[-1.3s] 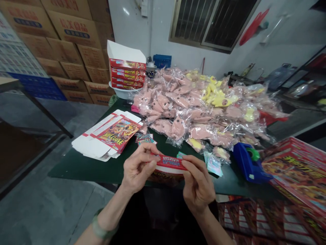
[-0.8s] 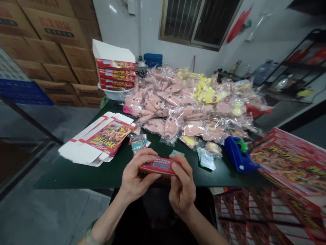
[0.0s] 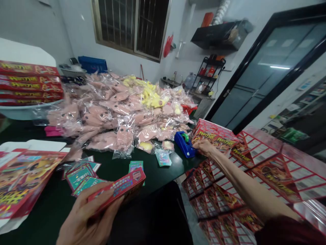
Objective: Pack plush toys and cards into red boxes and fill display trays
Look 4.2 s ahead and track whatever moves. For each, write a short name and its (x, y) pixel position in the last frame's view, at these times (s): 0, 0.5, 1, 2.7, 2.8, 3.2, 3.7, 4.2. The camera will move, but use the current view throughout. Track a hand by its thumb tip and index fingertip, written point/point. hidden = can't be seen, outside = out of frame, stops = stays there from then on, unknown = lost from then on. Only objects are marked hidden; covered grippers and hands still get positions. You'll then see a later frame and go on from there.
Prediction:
red printed toy box: (117, 191) (117, 192) (117, 191) hidden (191, 153) (281, 140) (261, 140) (262, 133)
right hand: (195, 138)/(194, 138) (195, 149)/(195, 148) (168, 184)/(167, 181) (226, 156)/(228, 155) (228, 152)/(230, 151) (223, 153)/(219, 152) (242, 154)/(238, 149) (230, 146)/(225, 137)

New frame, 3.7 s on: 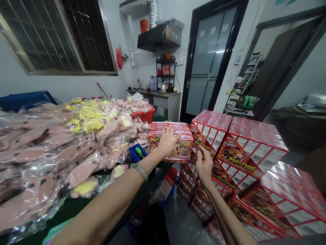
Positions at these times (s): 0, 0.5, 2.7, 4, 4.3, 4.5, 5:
red printed toy box: (181, 144) (179, 140) (177, 143) (177, 150) stops
left hand: (179, 145)/(180, 137) (174, 140)/(179, 130) (160, 134)/(159, 129) (35, 221)/(50, 188) unknown
right hand: (198, 150)/(196, 144) (185, 146)/(178, 138) (176, 140)/(174, 127) unknown

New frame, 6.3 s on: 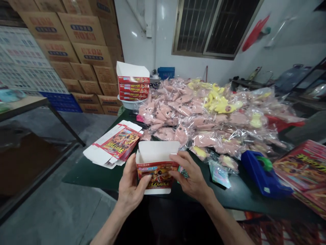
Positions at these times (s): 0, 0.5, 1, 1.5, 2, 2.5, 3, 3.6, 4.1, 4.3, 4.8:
red printed toy box: (157, 172) (162, 171) (166, 167) (167, 170) (169, 171) (167, 161) (168, 162) (166, 163) (166, 163) (167, 162) (167, 171)
left hand: (147, 173)/(133, 155) (148, 160)/(147, 155) (150, 160)/(155, 161) (157, 168)/(162, 159) (156, 169)/(163, 165) (162, 169)/(160, 159) (160, 164)/(153, 153) (161, 163)/(153, 151) (160, 162)/(152, 151) (160, 160)/(150, 148) (160, 169)/(156, 162)
right hand: (174, 170)/(170, 156) (182, 162)/(181, 154) (183, 165)/(179, 159) (183, 169)/(180, 161) (184, 171)/(179, 167) (178, 174)/(186, 158) (242, 175)/(239, 171) (281, 172)/(279, 174) (286, 185)/(281, 183) (280, 182)/(280, 181) (228, 197)/(224, 197)

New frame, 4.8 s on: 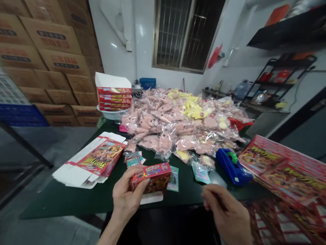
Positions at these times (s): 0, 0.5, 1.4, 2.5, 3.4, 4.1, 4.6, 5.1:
red printed toy box: (152, 179) (152, 178) (154, 180) (134, 179) hidden hidden hidden (141, 186)
yellow plush toy in clear bag: (196, 112) (196, 112) (196, 112) (196, 112) (196, 112) (196, 112) (202, 114) (210, 117)
left hand: (146, 179)/(142, 172) (147, 180)/(143, 168) (152, 183)/(157, 174) (110, 181)/(104, 167) unknown
right hand: (207, 194)/(205, 195) (158, 175)/(168, 165) (156, 181)/(169, 178) (167, 185)/(178, 177) (207, 135)/(203, 122) (204, 134)/(204, 129) unknown

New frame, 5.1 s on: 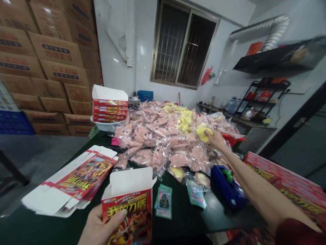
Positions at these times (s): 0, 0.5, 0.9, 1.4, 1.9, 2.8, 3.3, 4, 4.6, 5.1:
red printed toy box: (128, 214) (135, 218) (135, 226) (138, 223) (137, 228) (129, 232) (94, 222) (60, 233) outside outside
yellow plush toy in clear bag: (204, 133) (198, 132) (165, 180) (147, 197) (142, 206) hidden hidden hidden hidden hidden
green-bordered trading card: (164, 201) (164, 201) (164, 201) hidden hidden hidden (166, 202) (161, 189) (145, 201) (132, 211)
teal and orange card packet: hidden hidden hidden hidden (115, 204) (115, 204) (115, 204) (115, 204) (114, 217) (113, 233)
left hand: (129, 207)/(129, 205) (137, 216)/(137, 204) (137, 229)/(140, 211) (138, 233)/(140, 213) (138, 244)/(140, 221) outside/(126, 238) (94, 230)/(85, 220) (70, 229)/(54, 219) (45, 243)/(24, 239) outside/(21, 241)
right hand: (205, 132)/(204, 134) (200, 133)/(196, 130) (164, 179)/(169, 186) (151, 194)/(152, 192) (146, 203)/(156, 204) outside (169, 220)/(167, 211) (167, 200)/(159, 198) (125, 222)/(130, 212) outside/(125, 236)

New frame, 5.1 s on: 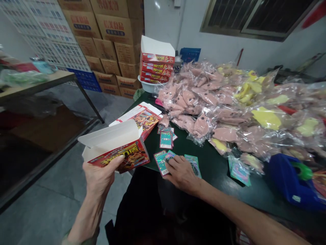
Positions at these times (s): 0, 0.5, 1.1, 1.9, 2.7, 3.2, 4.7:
red printed toy box: (118, 152) (139, 152) (161, 152) (170, 160) (168, 158) (175, 155) (176, 158)
green-bordered trading card: (170, 157) (194, 145) (211, 142) (170, 156) (174, 149) (175, 146) hidden
teal and orange card packet: (162, 163) (192, 142) (211, 138) hidden (174, 146) (176, 144) hidden
right hand: (164, 175)/(166, 169) (197, 146)/(198, 138) (217, 148)/(217, 144) (201, 162)/(181, 150) (181, 157)/(173, 156) (197, 160)/(193, 148) (194, 156)/(197, 144)

